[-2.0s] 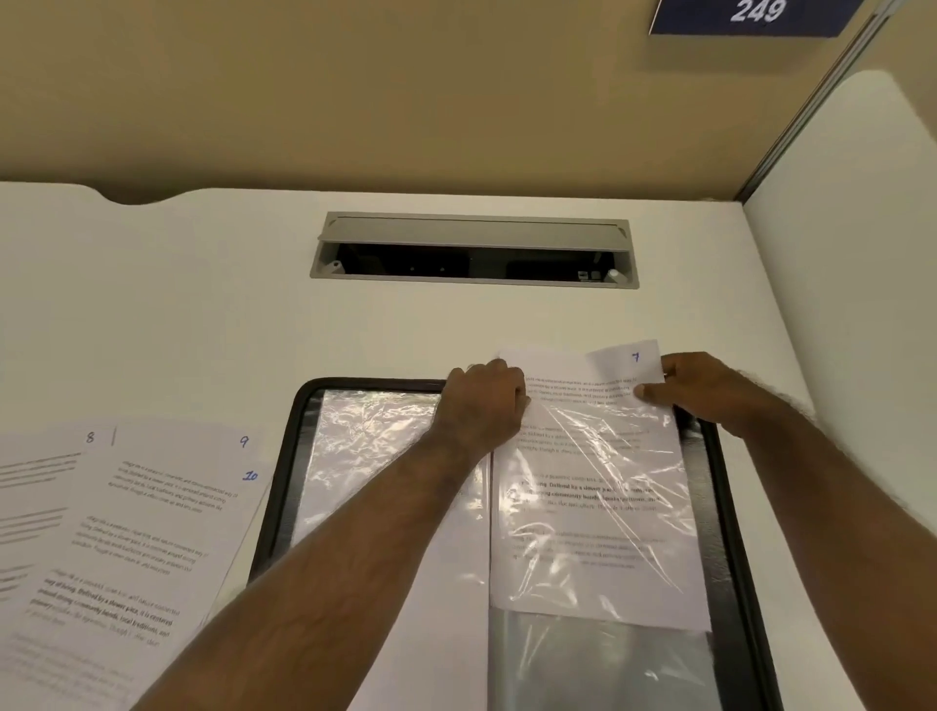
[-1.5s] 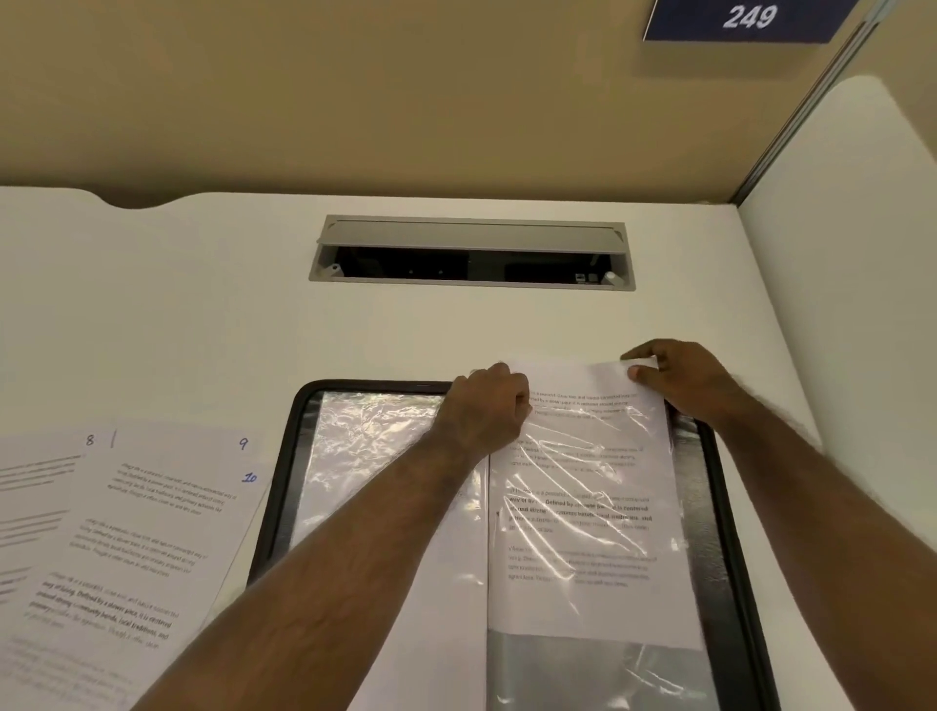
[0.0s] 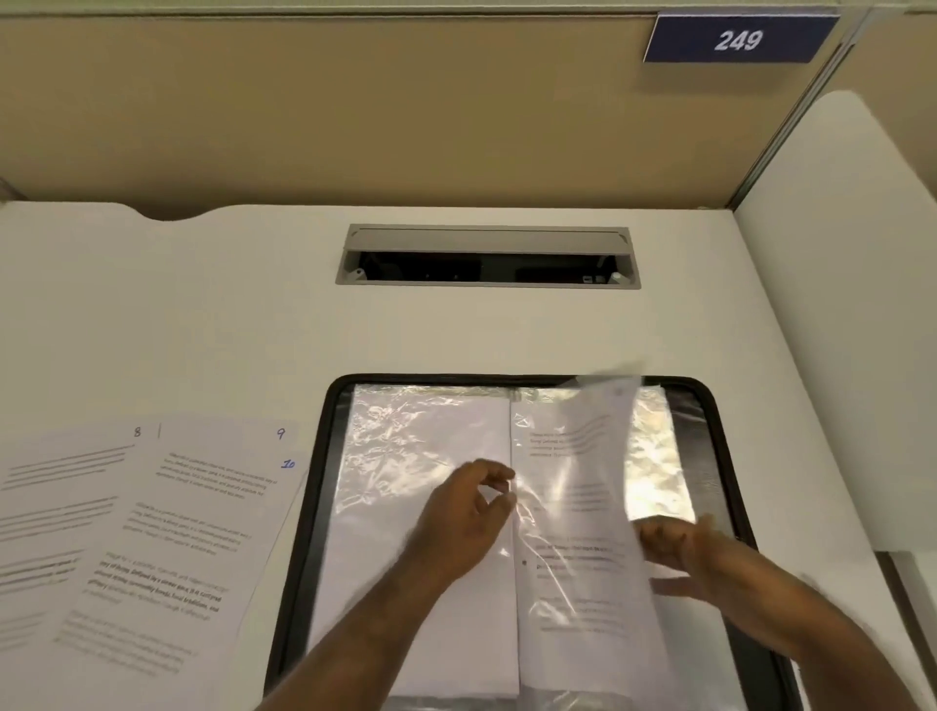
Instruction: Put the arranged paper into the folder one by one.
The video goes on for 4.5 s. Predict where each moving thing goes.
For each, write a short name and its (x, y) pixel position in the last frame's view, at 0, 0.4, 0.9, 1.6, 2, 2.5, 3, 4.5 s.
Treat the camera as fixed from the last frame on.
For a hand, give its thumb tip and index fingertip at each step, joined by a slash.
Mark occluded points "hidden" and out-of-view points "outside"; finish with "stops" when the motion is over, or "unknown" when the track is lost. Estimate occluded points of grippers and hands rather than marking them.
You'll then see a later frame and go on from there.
printed sheet numbered 7: (583, 531) (404, 559) (380, 550) (380, 556) (385, 566) stops
left hand: (511, 492)/(514, 476) (403, 524)/(404, 498) (338, 565)/(348, 540) (341, 592)/(343, 568) (330, 632)/(329, 598) (319, 638)/(331, 638) (333, 631)/(340, 577) outside
right hand: (684, 519)/(615, 539) (469, 586)/(437, 553) (403, 599)/(412, 558) (381, 668)/(444, 560) (374, 700)/(440, 597) (375, 710)/(431, 572) (367, 686)/(416, 619) (37, 631)/(54, 558)

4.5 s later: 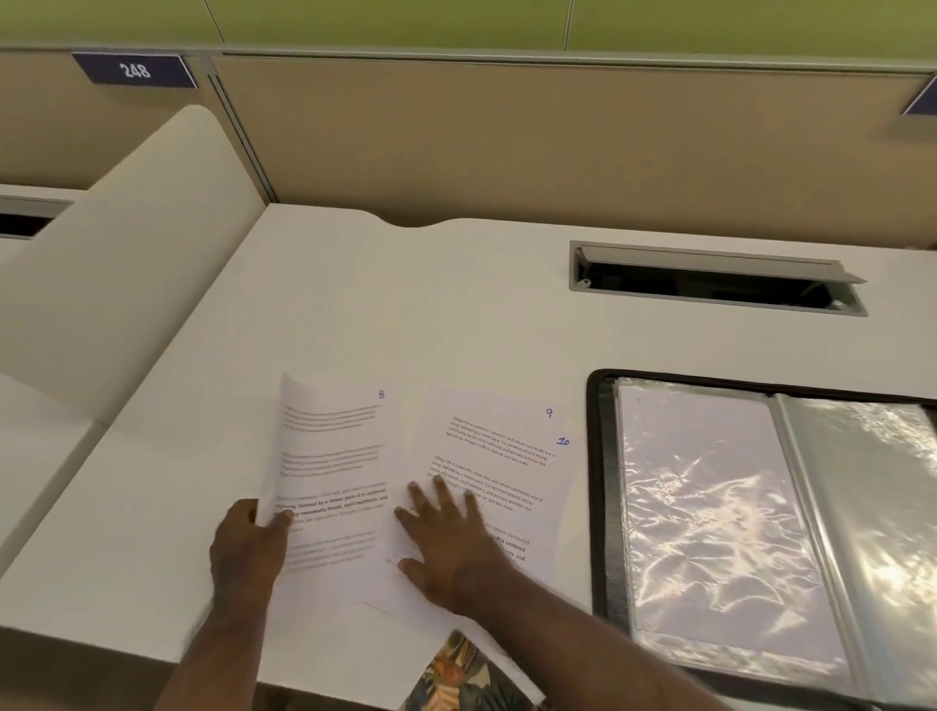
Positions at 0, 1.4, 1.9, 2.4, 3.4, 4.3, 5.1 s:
printed sheet numbered 8: (331, 491) (655, 412) (873, 451) (900, 440) outside outside outside
black folder with clear sleeves: (820, 528) (820, 528) (825, 593) (777, 540) (751, 540) (750, 535) (768, 528)
left hand: (289, 513)/(276, 516) (622, 447)/(599, 416) (614, 502)/(596, 483) (577, 503)/(576, 523) (757, 417)/(761, 407) (772, 409)/(764, 396) (802, 408)/(800, 408)
right hand: (404, 553)/(401, 495) (732, 452)/(697, 428) outside/(919, 475) outside outside outside outside

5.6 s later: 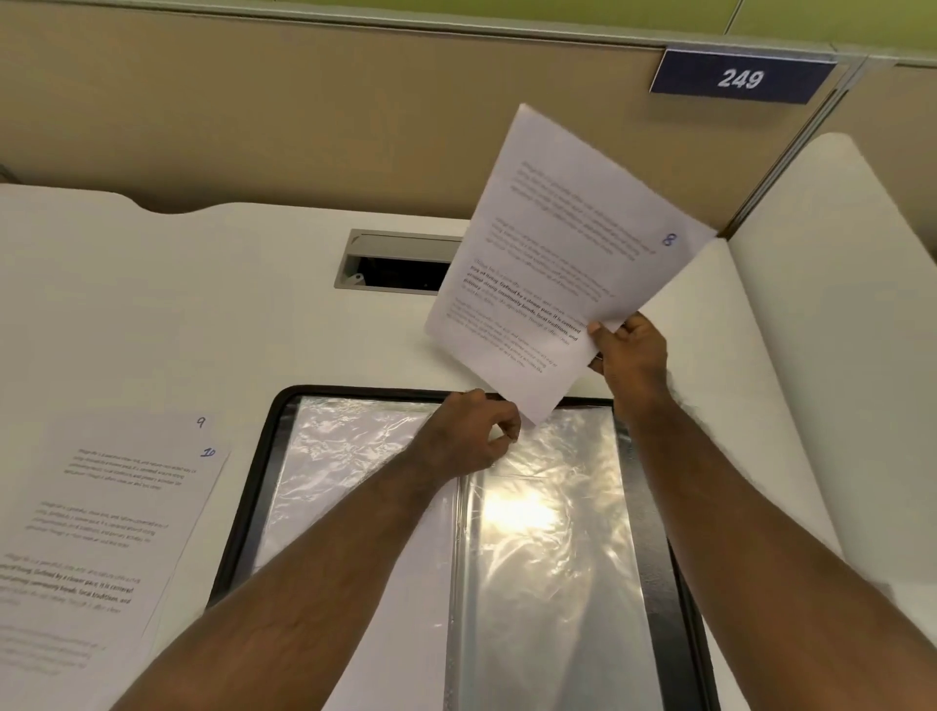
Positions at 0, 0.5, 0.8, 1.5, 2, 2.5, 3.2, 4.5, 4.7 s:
printed sheet numbered 8: (556, 264) (582, 315) (581, 334) (570, 347) (572, 348) (567, 350) (549, 395) (548, 442) (548, 469)
left hand: (507, 437)/(513, 436) (481, 411)/(494, 415) (482, 411)/(486, 414) (480, 397)/(482, 396) (487, 400)/(489, 402) (534, 414)/(533, 418) (508, 403)/(515, 407) (491, 405)/(491, 410) (489, 399)/(486, 403)
right hand: (592, 326)/(596, 311) (628, 349)/(632, 330) (630, 362)/(632, 344) (617, 378)/(616, 360) (623, 368)/(623, 348) (607, 378)/(605, 361) (589, 401)/(585, 389) (596, 377)/(604, 391) (595, 411)/(595, 408)

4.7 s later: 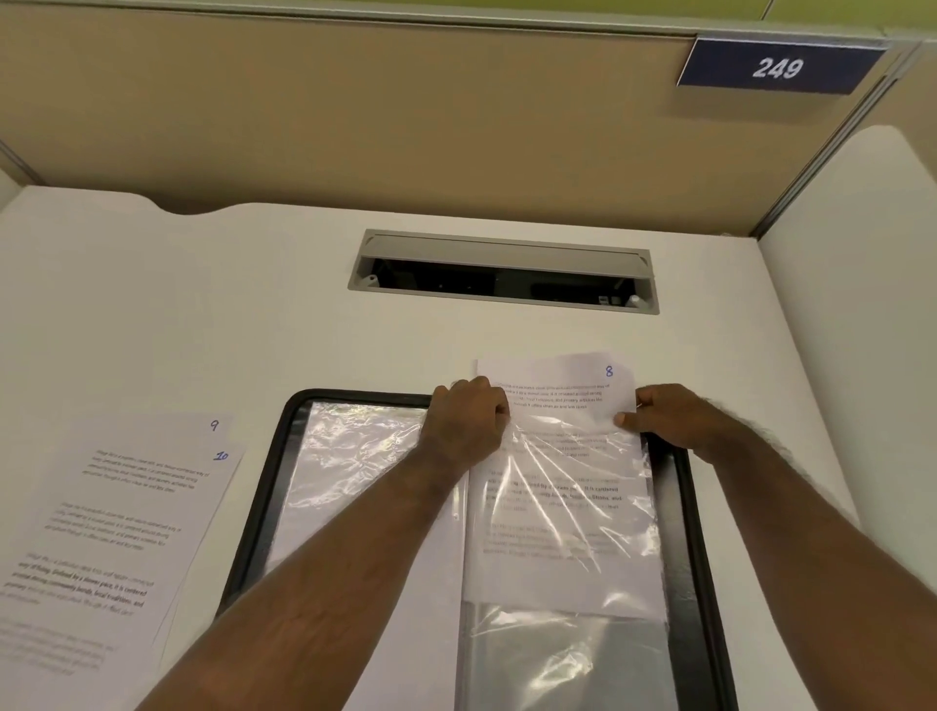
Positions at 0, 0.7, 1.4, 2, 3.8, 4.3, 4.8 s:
printed sheet numbered 8: (564, 481) (566, 540) (565, 577) (557, 588) (438, 596) (570, 592) (589, 593)
black folder with clear sleeves: (467, 560) (466, 561) (464, 564) (457, 589) (383, 645) (467, 591) (476, 584)
left hand: (503, 407)/(500, 411) (513, 407)/(502, 409) (516, 409)/(517, 418) (484, 413)/(495, 418) (367, 566)/(430, 579) (454, 583)/(463, 523) (491, 596)/(495, 522)
right hand: (614, 422)/(614, 417) (608, 437)/(611, 430) (618, 416)/(611, 420) (613, 556)/(595, 546) (485, 570)/(458, 550) (708, 631)/(625, 589) (649, 648)/(644, 628)

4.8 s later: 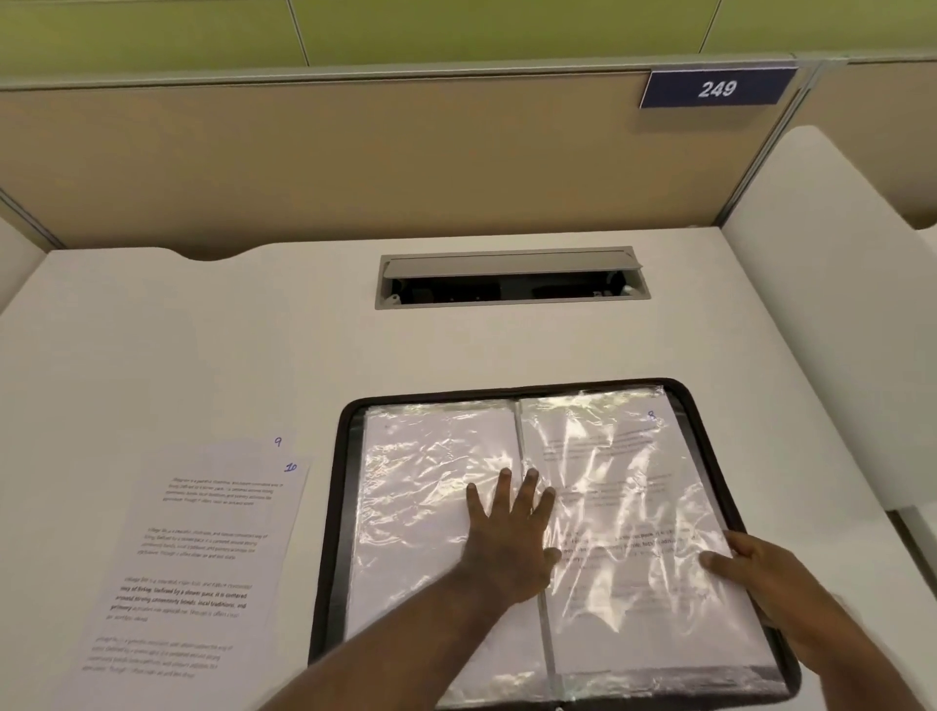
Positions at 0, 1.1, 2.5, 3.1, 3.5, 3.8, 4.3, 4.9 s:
printed sheet numbered 8: (637, 535) (431, 547) (465, 405) stops
printed sheet numbered 9: (237, 446) (237, 446) (237, 446) (253, 445) (257, 423) (290, 367) (360, 397) (618, 348)
printed sheet numbered 10: (193, 579) (193, 579) (193, 579) (193, 579) (193, 579) (193, 576) (171, 581) (171, 581)
left hand: (556, 549)/(547, 488) (392, 479)/(423, 486) (168, 588)/(118, 562) (165, 593)/(116, 572) (154, 594)/(97, 573) (146, 578)/(89, 567) (286, 405)/(290, 385) (466, 374)/(485, 371)
right hand: (699, 561)/(691, 550) (424, 590)/(446, 523) (285, 444)/(271, 419) (279, 456)/(278, 442) (313, 378)/(309, 368) (358, 299)/(360, 276) (453, 312)/(481, 261) (680, 355)/(675, 346)

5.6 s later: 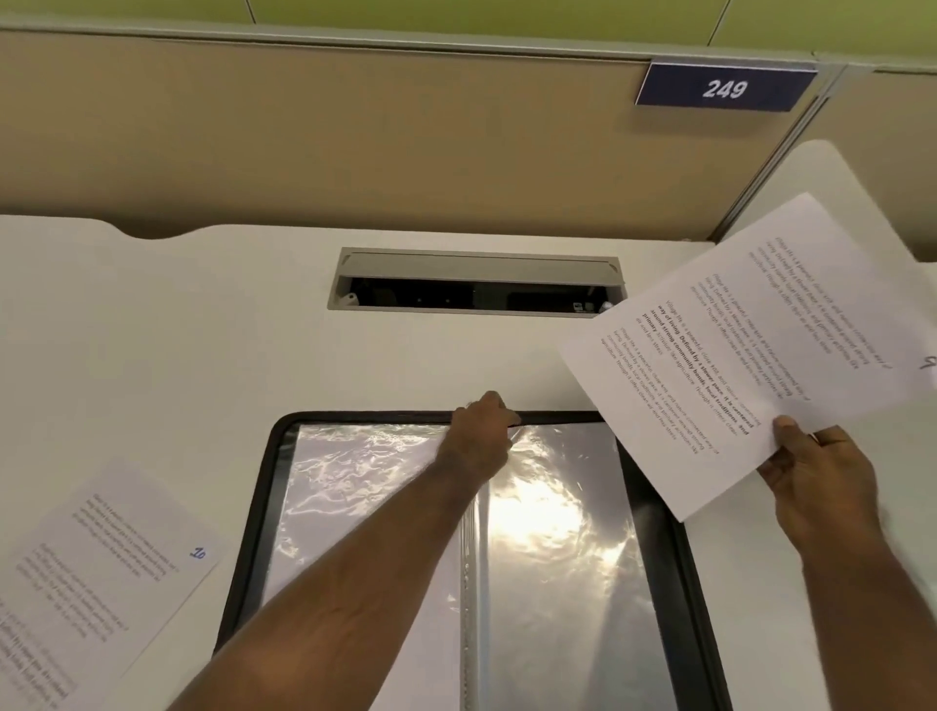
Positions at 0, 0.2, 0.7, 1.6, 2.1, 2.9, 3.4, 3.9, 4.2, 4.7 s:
printed sheet numbered 9: (747, 349) (727, 350) (709, 338) (707, 343) (718, 324) (564, 322) (579, 347) (563, 367) (547, 404) (547, 413)
left hand: (502, 437)/(516, 420) (506, 439)/(517, 421) (506, 429)/(506, 428) (519, 443)/(508, 432) (510, 439)/(518, 441) (485, 436)/(502, 428) (473, 424)/(480, 426) (479, 418)/(480, 419) (487, 421)/(487, 422) (537, 456)/(533, 452)
right hand: (780, 420)/(797, 425) (763, 416)/(776, 419) (744, 398)/(754, 382) (746, 401)/(756, 387) (745, 387)/(755, 368) (620, 345)/(622, 325) (631, 363)/(632, 342) (619, 375)/(617, 356) (605, 404)/(599, 387) (604, 395)/(601, 389)

